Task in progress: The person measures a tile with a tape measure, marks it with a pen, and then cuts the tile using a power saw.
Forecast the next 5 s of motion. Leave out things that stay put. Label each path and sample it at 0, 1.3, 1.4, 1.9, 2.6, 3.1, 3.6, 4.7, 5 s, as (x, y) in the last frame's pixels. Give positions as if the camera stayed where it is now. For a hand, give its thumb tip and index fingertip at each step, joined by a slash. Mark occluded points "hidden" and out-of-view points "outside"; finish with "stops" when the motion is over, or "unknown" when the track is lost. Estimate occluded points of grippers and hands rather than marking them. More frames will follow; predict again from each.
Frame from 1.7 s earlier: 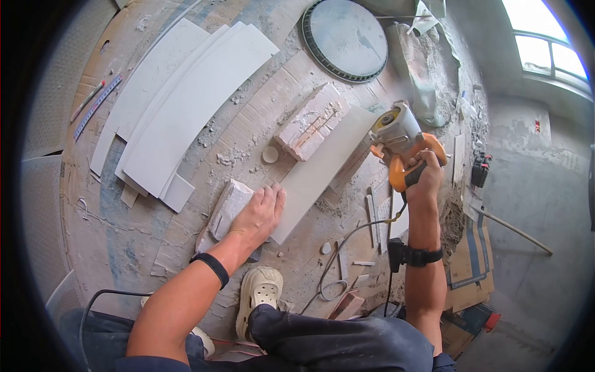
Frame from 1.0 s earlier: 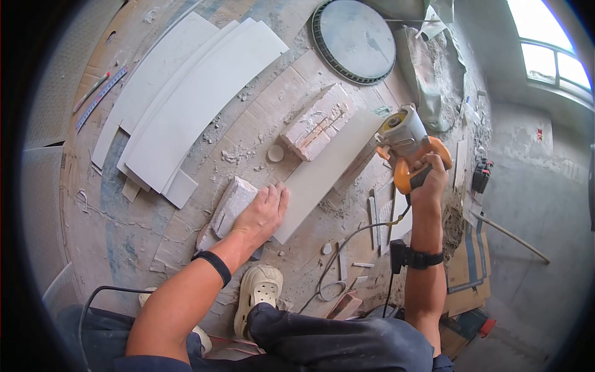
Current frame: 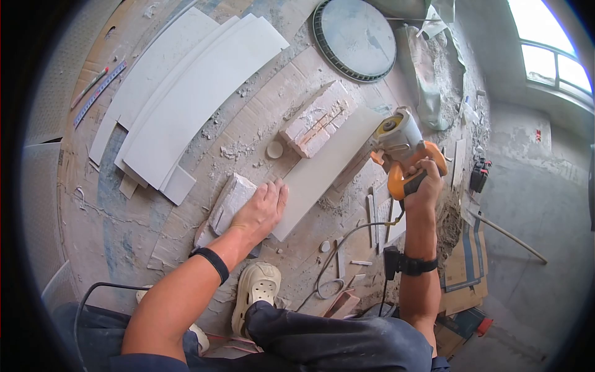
orange and grey power saw: (405, 150) (398, 157) (398, 158) (394, 163) (404, 155) (398, 158) (394, 163) (391, 167) (390, 168)
right hand: (422, 160)/(424, 158) (416, 169)/(417, 167) (415, 170)/(417, 168) (413, 175)/(414, 172) (421, 166)/(422, 164) (417, 169)/(418, 166) (412, 175)/(414, 171) (410, 180)/(413, 176) (408, 182)/(410, 178)

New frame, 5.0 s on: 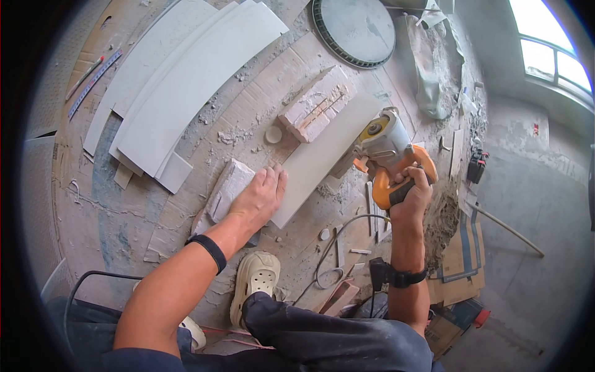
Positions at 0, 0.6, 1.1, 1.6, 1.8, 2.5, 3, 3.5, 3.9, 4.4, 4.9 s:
orange and grey power saw: (391, 153) (390, 156) (387, 158) (384, 163) (384, 164) (377, 172) (374, 177) (371, 180) (369, 184) (366, 188) (362, 194)
right hand: (410, 168)/(412, 163) (407, 172)/(410, 167) (405, 174)/(407, 169) (403, 179)/(405, 174) (401, 181)/(404, 175) (394, 190)/(398, 185) (392, 194)/(396, 188) (390, 199)/(393, 194) (387, 204)/(391, 198) (383, 208)/(387, 203) (377, 215)/(383, 209)

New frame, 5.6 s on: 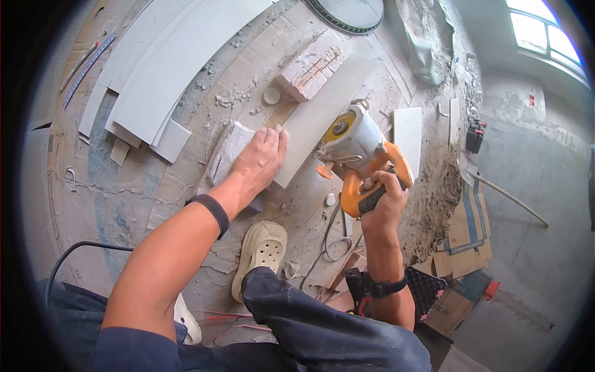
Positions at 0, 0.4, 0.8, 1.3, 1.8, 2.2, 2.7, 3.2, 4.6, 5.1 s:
orange and grey power saw: (363, 151) (357, 154) (355, 160) (351, 167) (346, 173) (343, 176) (340, 183) (335, 189) (323, 207) (348, 226)
left hand: (271, 154)/(282, 129) (270, 155)/(282, 130) (271, 154)/(282, 129) (270, 155)/(282, 129) (272, 154)/(283, 130) (271, 153)/(282, 129) (272, 153)/(281, 130) (271, 153)/(282, 130) (273, 152)/(284, 130) (266, 170)/(291, 136)
right hand: (380, 173)/(385, 166) (377, 177)/(380, 175) (374, 182)/(378, 177) (369, 190)/(374, 185) (364, 197)/(369, 189) (361, 201)/(366, 194) (357, 207)/(363, 200) (353, 215)/(357, 207) (341, 234)/(345, 227) (355, 245)/(358, 239)

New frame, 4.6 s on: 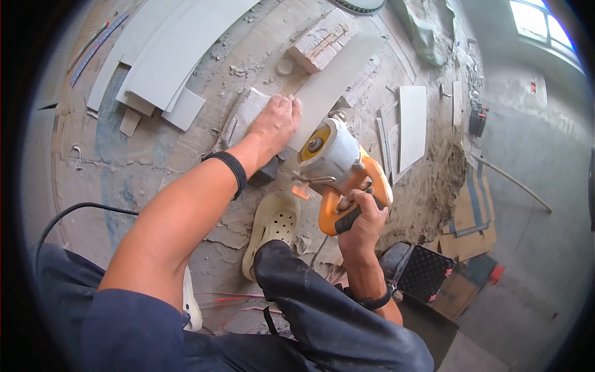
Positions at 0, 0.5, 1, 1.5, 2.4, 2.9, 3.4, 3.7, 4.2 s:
orange and grey power saw: (340, 166) (363, 187) (352, 168) (341, 165) (342, 159) (352, 144) (361, 139) (367, 136) (374, 127)
left hand: (286, 119)/(297, 98) (280, 138)/(304, 104) (281, 135)/(305, 102) (283, 129)/(302, 100) (288, 121)/(299, 101) stops
right hand: (359, 191)/(362, 186) (371, 207)/(374, 202) (365, 190)/(368, 184) (360, 187)/(364, 177) (365, 177)/(367, 171) (377, 163)/(376, 159) (384, 159)/(383, 154) (389, 154)/(390, 147) (397, 148)/(397, 136)

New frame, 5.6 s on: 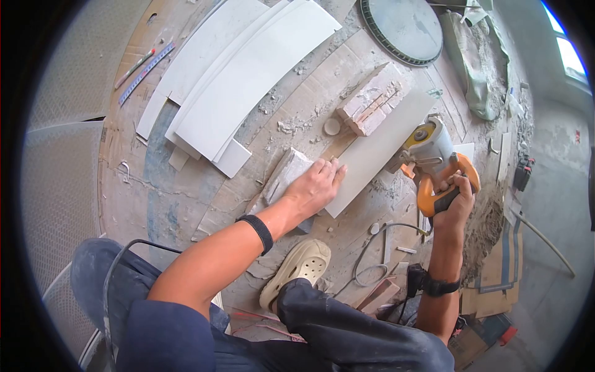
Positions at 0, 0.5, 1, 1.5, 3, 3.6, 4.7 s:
orange and grey power saw: (436, 159) (447, 200) (419, 255) (416, 249) (420, 173) (427, 157) (424, 237)
left hand: (330, 183)/(342, 165) (320, 193)/(346, 167) (315, 197)/(346, 169) (311, 195)/(346, 165) (320, 181)/(350, 161) (323, 178)/(351, 159) (321, 212)/(348, 163)
right hand: (456, 175)/(454, 168) (462, 218)/(463, 211) (429, 273)/(429, 266) (426, 265)/(426, 259) (439, 188)/(441, 180) (448, 169)/(449, 164) (438, 253)/(437, 246)

